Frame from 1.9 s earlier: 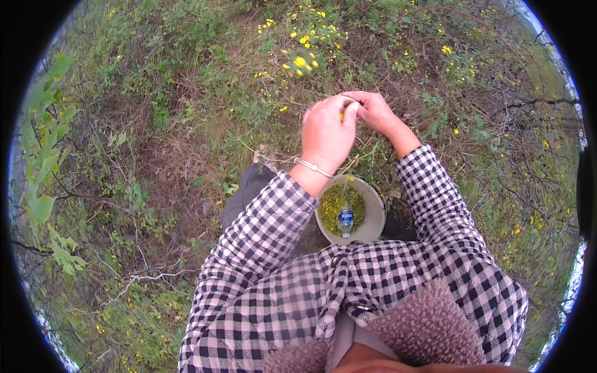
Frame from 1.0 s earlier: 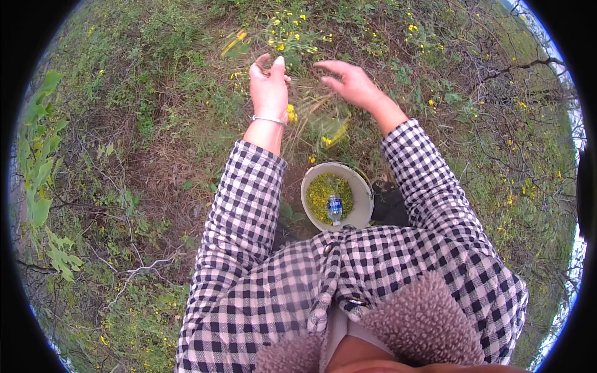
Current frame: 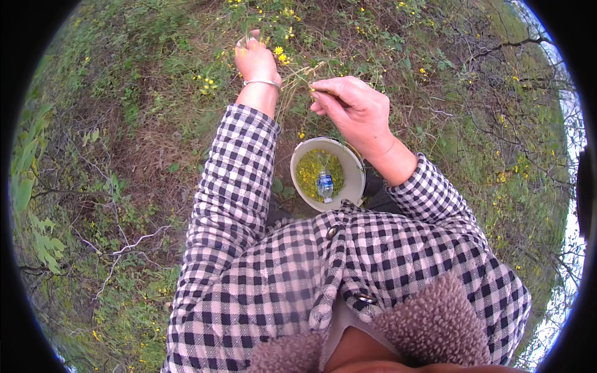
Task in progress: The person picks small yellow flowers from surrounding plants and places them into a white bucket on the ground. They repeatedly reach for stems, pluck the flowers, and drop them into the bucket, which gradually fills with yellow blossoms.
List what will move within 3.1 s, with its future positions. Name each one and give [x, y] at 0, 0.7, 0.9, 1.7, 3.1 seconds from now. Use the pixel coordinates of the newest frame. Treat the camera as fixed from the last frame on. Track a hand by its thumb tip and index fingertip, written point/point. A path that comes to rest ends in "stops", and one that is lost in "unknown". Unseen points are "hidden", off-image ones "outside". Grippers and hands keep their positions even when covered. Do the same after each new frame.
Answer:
leafy stem with yellow flowers: [250, 51] [253, 48] [260, 44] [273, 25] [300, 50]
left hand: [249, 38]/[256, 32] [255, 43]/[260, 36] [258, 41]/[262, 34] [273, 20]/[284, 21] [301, 33]/[304, 34]
right hand: [317, 97]/[314, 86] [336, 148]/[336, 141] [350, 80]/[354, 78] [365, 18]/outside [338, 71]/[320, 86]

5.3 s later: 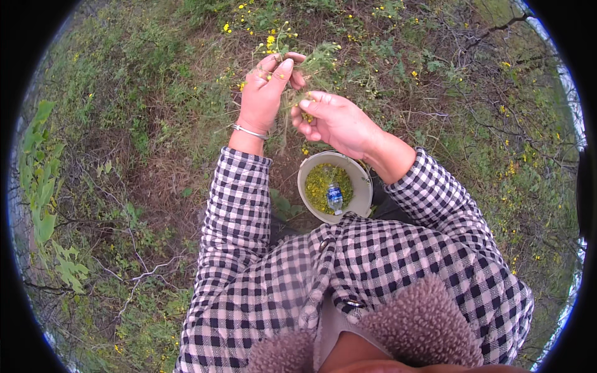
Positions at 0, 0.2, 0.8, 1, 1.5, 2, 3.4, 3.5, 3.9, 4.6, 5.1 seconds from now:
leafy stem with yellow flowers: [291, 67] [295, 75] [300, 91] [297, 96] [286, 101] [298, 100] [306, 97] [332, 116] [354, 164] [348, 174] [368, 186]
branching stem with yellow flowers and buds: [214, 26] [214, 26] [214, 26] [214, 26] [214, 26] [214, 26] [214, 26] [214, 26] [214, 26] [240, 41] [256, 4]
left hand: [288, 65]/[299, 64] [287, 66]/[299, 66] [302, 80]/[308, 84] [299, 82]/[305, 87] [273, 77]/[285, 87] [291, 77]/[299, 91] [312, 108]/[307, 107] [338, 131]/[326, 130] [353, 175]/[338, 166] [367, 200]/[361, 190] [364, 197]/[359, 187]
right hand: [302, 101]/[297, 112] [308, 96]/[300, 108] [304, 121]/[295, 134] [301, 139]/[300, 153] [325, 187]/[324, 194] [326, 109]/[323, 83] [353, 96]/[349, 95] [364, 113]/[361, 110] [388, 144]/[381, 139] [264, 90]/[268, 86] [292, 40]/[295, 44]

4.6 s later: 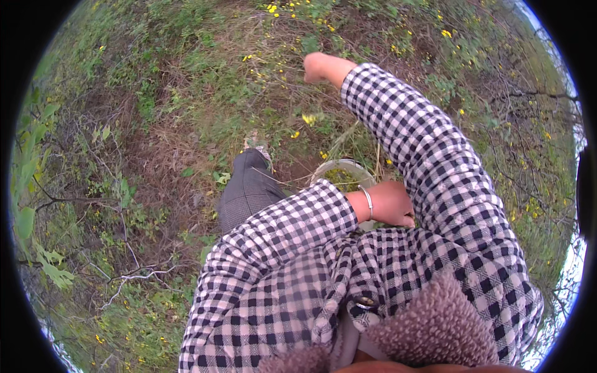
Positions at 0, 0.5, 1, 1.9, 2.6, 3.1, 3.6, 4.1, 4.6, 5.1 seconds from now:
leafy stem with yellow flowers: [396, 191] [426, 210] hidden hidden hidden hidden hidden hidden hidden hidden
branching stem with yellow flowers and buds: [303, 19] outside [387, 26] [351, 116] [366, 115] [366, 98] [365, 100] [365, 92] [361, 93] [368, 83]
left hand: [413, 222]/[405, 210] [420, 221]/[417, 209] [343, 27]/[350, 31] [327, 58]/[329, 56] [366, 79]/[365, 77] [358, 74]/[361, 71] [359, 77]/[365, 72] [361, 70]/[360, 67] [350, 66]/[352, 63] [359, 67]/[358, 61]
right hand: [312, 81]/[315, 77] [365, 35]/[365, 40] [384, 48]/[383, 47] [355, 150]/[349, 147] [387, 93]/[382, 84] [421, 69]/[402, 74] [410, 82]/[400, 78] [410, 88]/[400, 85] [435, 102]/[423, 96] [386, 69]/[381, 74]

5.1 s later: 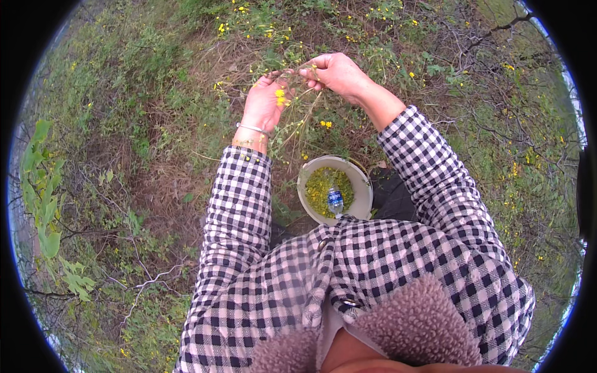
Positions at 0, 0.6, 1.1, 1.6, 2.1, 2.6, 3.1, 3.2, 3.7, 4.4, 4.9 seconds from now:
branching stem with yellow flowers and buds: [287, 90] [285, 87] [290, 85] [289, 85] [293, 83] [285, 86] [298, 88] [296, 90] [299, 97] [303, 95] [309, 89]
left hand: [282, 77]/[282, 71] [283, 74]/[281, 71] [292, 77]/[287, 75] [294, 84]/[289, 74] [296, 82]/[293, 73] [290, 79]/[287, 78] [301, 80]/[298, 80] [291, 83]/[288, 81] [293, 91]/[293, 86] [306, 99]/[312, 81] [315, 91]/[313, 81]
right hand: [303, 73]/[302, 78] [318, 65]/[314, 66] [322, 69]/[317, 72] [313, 65]/[312, 68] [315, 48]/[308, 52] [352, 142]/[351, 144] [315, 85]/[320, 80] [324, 91]/[329, 89] [306, 96]/[300, 111] [333, 94]/[325, 103] [331, 80]/[325, 91]

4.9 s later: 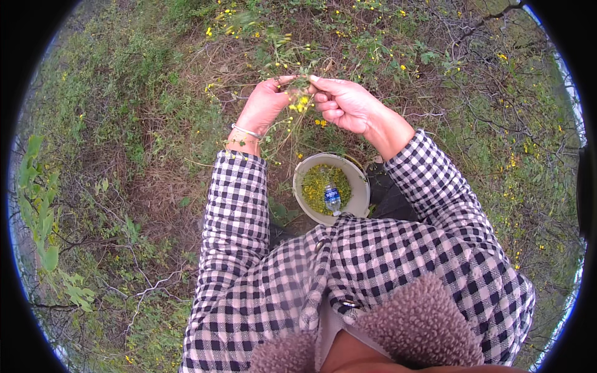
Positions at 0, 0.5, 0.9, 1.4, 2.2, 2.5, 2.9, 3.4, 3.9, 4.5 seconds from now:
branching stem with yellow flowers and buds: [294, 90] [293, 83] [298, 86] [292, 91] [280, 90] [281, 86] [270, 72] [273, 72] [273, 74] [270, 81]
left hand: [301, 92]/[299, 81] [287, 94]/[290, 84] [296, 97]/[294, 87] [296, 99]/[291, 91] [292, 89]/[287, 83] [294, 87]/[289, 80] [279, 76]/[274, 71] [286, 77]/[281, 72] [290, 76]/[287, 68] [271, 69]/[275, 69]
right hand: [315, 79]/[311, 91] [325, 73]/[324, 80] [325, 87]/[322, 85] [302, 96]/[307, 101] [351, 152]/[347, 157] [330, 74]/[325, 69] [305, 73]/[298, 59] [298, 67]/[296, 61] [297, 69]/[292, 63] [312, 58]/[304, 58]

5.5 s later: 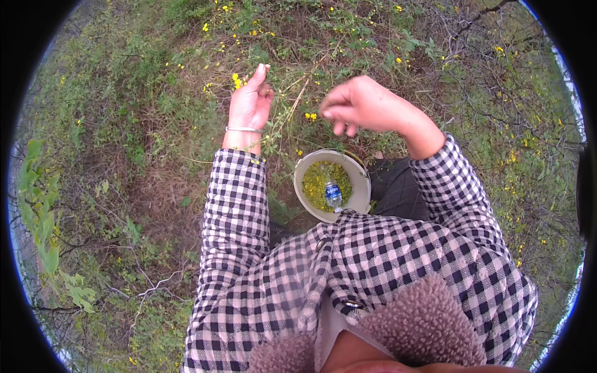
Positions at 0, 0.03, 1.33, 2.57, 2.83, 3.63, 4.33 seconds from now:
branching stem with yellow flowers and buds: [261, 82] [261, 83] [251, 56] [233, 63] [230, 61] [247, 86] [290, 84]
left hand: [258, 67]/[266, 68] [260, 68]/[266, 69] [281, 72]/[267, 53] [251, 55]/[260, 57] [243, 56]/[252, 64] [232, 73]/[232, 74] [279, 72]/[281, 73]
right hand: [325, 119]/[325, 118] [319, 112]/[319, 111] [276, 20]/[268, 17] [241, 51]/[245, 54] [255, 41]/[256, 47] [253, 101]/[257, 120] [314, 83]/[314, 75]

